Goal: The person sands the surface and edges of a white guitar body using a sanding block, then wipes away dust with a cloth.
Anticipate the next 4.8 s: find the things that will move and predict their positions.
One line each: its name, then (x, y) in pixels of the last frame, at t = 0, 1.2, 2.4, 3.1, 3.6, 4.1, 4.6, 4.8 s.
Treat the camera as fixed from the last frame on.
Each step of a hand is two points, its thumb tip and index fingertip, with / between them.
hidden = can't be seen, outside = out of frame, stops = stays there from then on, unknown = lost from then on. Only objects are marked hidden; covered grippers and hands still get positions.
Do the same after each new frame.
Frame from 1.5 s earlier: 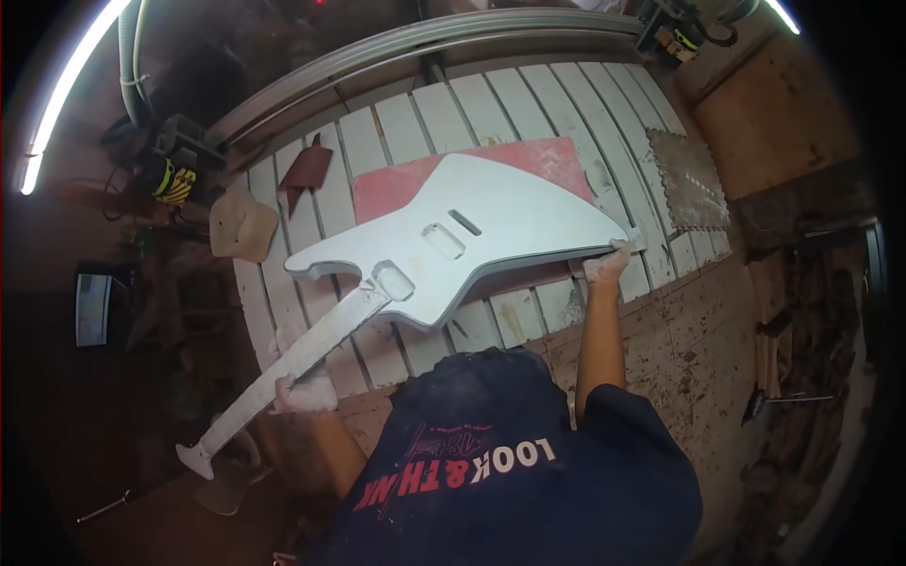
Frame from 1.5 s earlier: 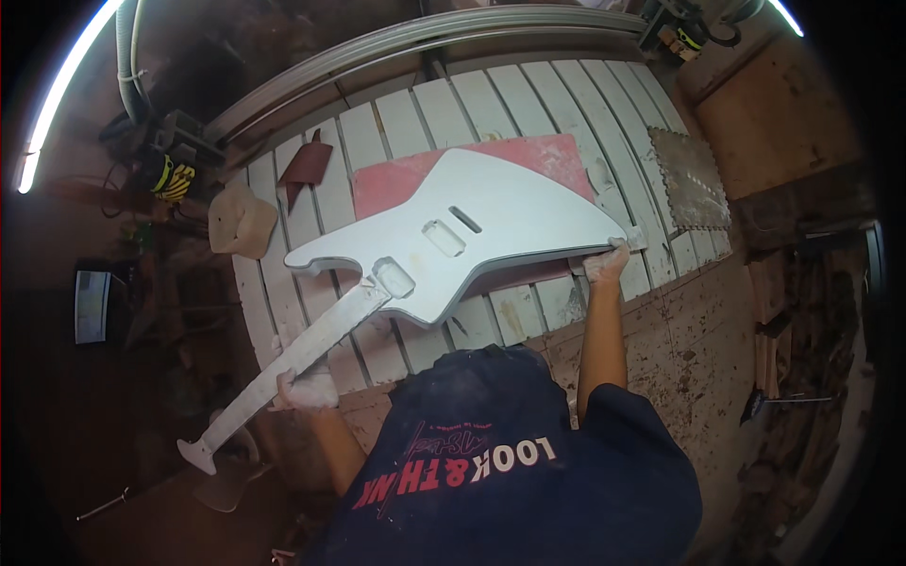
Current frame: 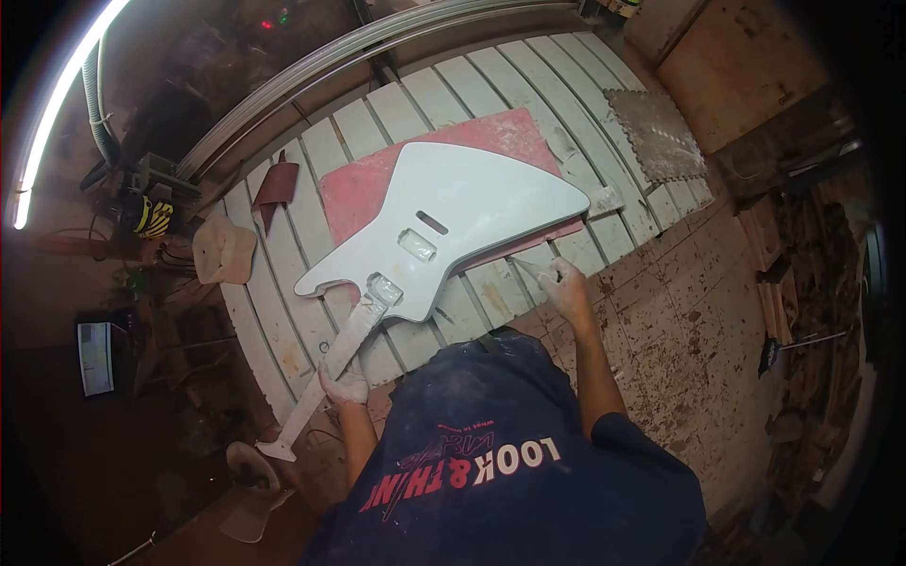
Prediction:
folded grey sandpaper: (538, 272) (523, 296) (499, 318) (509, 274) (508, 274) (508, 270) (516, 265) (524, 265)
left hand: (319, 362)/(326, 349) (417, 233)/(374, 215) (488, 324)/(487, 315) (410, 259)/(372, 231) (397, 254)/(359, 230) (424, 252)/(370, 218) unknown
right hand: (541, 276)/(547, 271) (528, 302)/(530, 295) (509, 316)/(508, 310) (520, 271)/(520, 268) (518, 272)/(517, 266) (517, 268)/(516, 264) (524, 264)/(523, 258) (533, 266)/(532, 261)

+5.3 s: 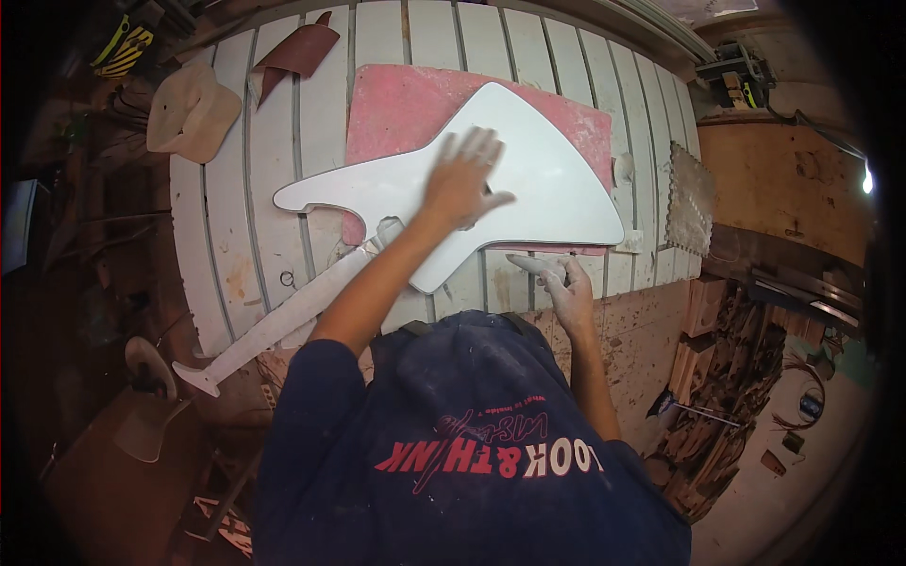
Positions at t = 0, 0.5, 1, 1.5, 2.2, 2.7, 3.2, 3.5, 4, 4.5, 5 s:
folded grey sandpaper: (534, 265) (532, 265) (535, 265) (539, 266) (533, 263) (541, 263) (541, 266) (539, 263) (532, 272) (488, 291) (479, 294)
left hand: (509, 195)/(494, 140) (359, 197)/(314, 150) (375, 228)/(334, 160) (370, 236)/(333, 164) (375, 196)/(335, 159) (478, 299)/(473, 239) (427, 314)/(417, 266) (478, 279)/(474, 227) (467, 292)/(471, 245) (471, 284)/(464, 268) (466, 294)/(460, 287)
right hand: (545, 272)/(546, 263) (543, 271)/(545, 262) (545, 271)/(546, 263) (549, 271)/(549, 264) (544, 271)/(547, 261) (550, 272)/(550, 264) (552, 273)/(552, 265) (551, 271)/(553, 263) (546, 280)/(546, 272) (495, 296)/(484, 293) (485, 295)/(489, 281)

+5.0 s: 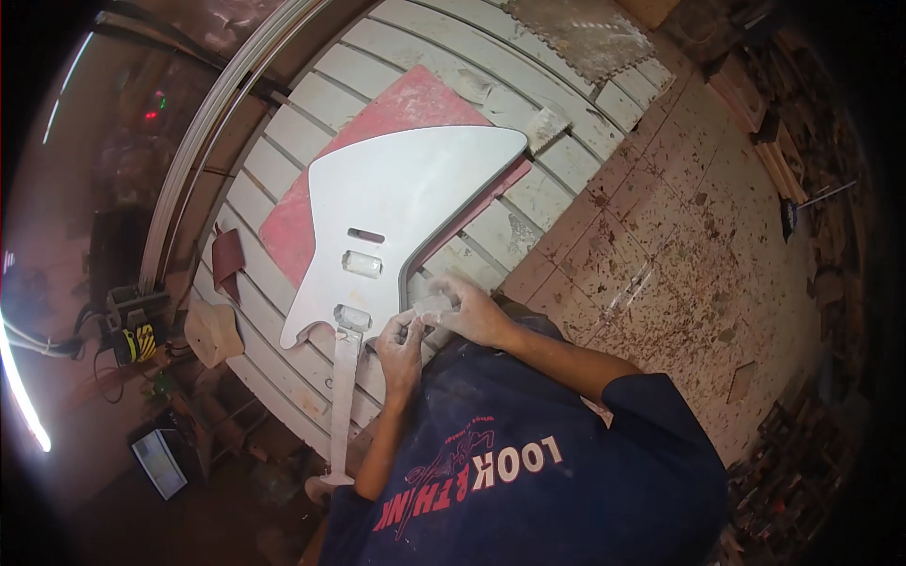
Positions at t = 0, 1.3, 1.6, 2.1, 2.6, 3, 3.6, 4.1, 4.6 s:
folded grey sandpaper: (432, 307) (508, 187) (506, 192) (505, 193) (506, 193) (524, 175) (531, 166) (539, 146) (537, 151)
whitish rectangular sanding block: (545, 127) (545, 127) (545, 127) (545, 127) (545, 127) (545, 127) (545, 127) (541, 108) (531, 79)
left hand: (419, 316)/(421, 312) (393, 183)/(369, 162) (395, 186)/(369, 162) unknown
right hand: (429, 307)/(432, 291) (509, 176)/(502, 178) (509, 177)/(502, 180) (507, 179)/(501, 181) (509, 179)/(503, 179) (509, 176)/(504, 176) (525, 162)/(521, 165) (534, 143)/(530, 145) (529, 147)/(526, 153)

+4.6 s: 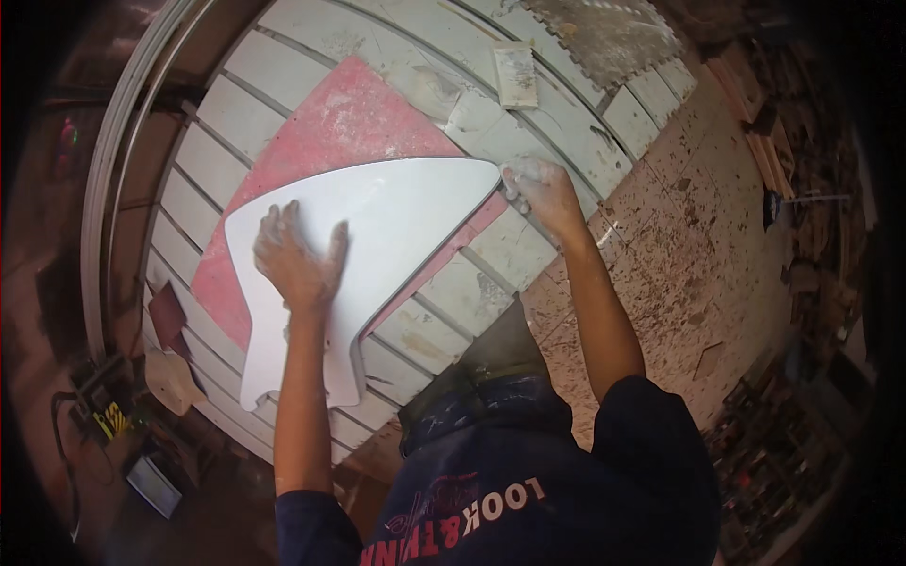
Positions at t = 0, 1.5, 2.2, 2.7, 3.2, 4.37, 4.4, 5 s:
folded grey sandpaper: (515, 177) (491, 156) (452, 154) (470, 152) (432, 154) (424, 150) (413, 150) (426, 149)
left hand: (340, 226)/(288, 201) (337, 204)/(295, 181) (338, 202)/(296, 180) (343, 200)/(298, 178) stops
right hand: (505, 172)/(500, 178) (473, 159)/(473, 154) (450, 159)/(449, 153) (447, 158)/(450, 154) (425, 160)/(427, 154) (418, 156)/(428, 151) stops

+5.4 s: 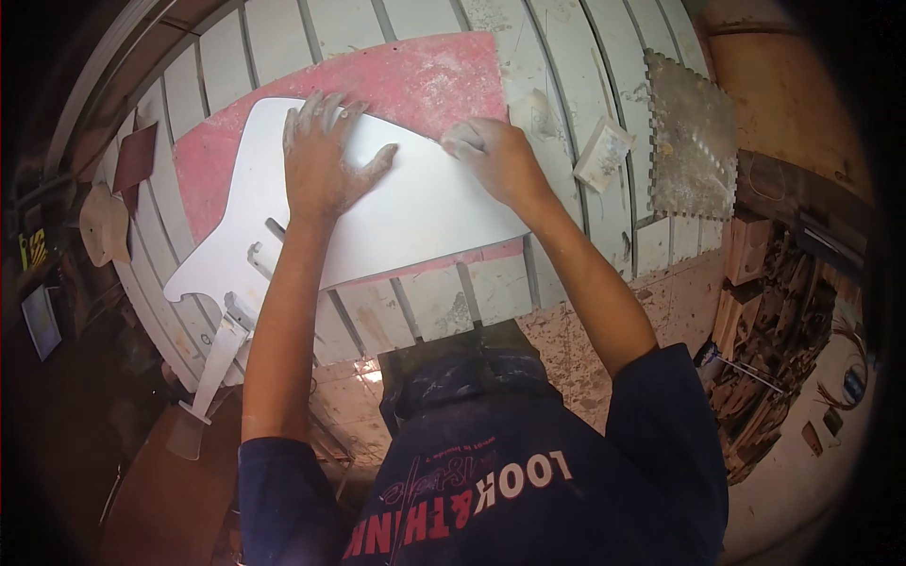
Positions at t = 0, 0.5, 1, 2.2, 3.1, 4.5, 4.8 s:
folded grey sandpaper: (463, 141) (476, 154) (447, 134) (587, 269) (476, 269) (460, 276) (453, 275)
left hand: (385, 148)/(361, 103) (388, 149)/(361, 105) (389, 146)/(363, 101) (501, 195)/(473, 139) (454, 287)/(455, 242) (447, 284)/(428, 234) (444, 282)/(432, 246)
right hand: (457, 150)/(469, 152) (454, 149)/(461, 148) (436, 138)/(442, 135) (574, 261)/(573, 251) (479, 271)/(485, 248) (457, 290)/(474, 255) (450, 284)/(457, 270)

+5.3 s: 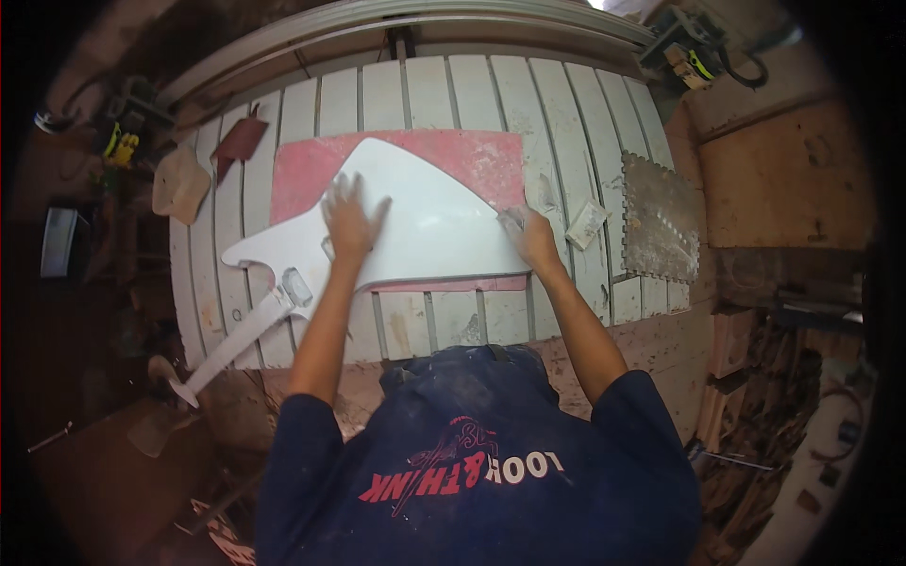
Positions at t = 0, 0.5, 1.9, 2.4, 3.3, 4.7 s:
folded grey sandpaper: (510, 219) (525, 225) (503, 207) (494, 202) (464, 179) (583, 249)
left hand: (389, 202)/(359, 177) (375, 179)/(339, 162) (378, 183)/(338, 167) (378, 187)/(337, 168) (381, 188)/(341, 166) (527, 253)/(516, 213)
right hand: (504, 218)/(509, 216) (514, 219)/(520, 215) (491, 201)/(497, 197) (481, 194)/(488, 194) (456, 177)/(464, 175) (566, 244)/(568, 240)

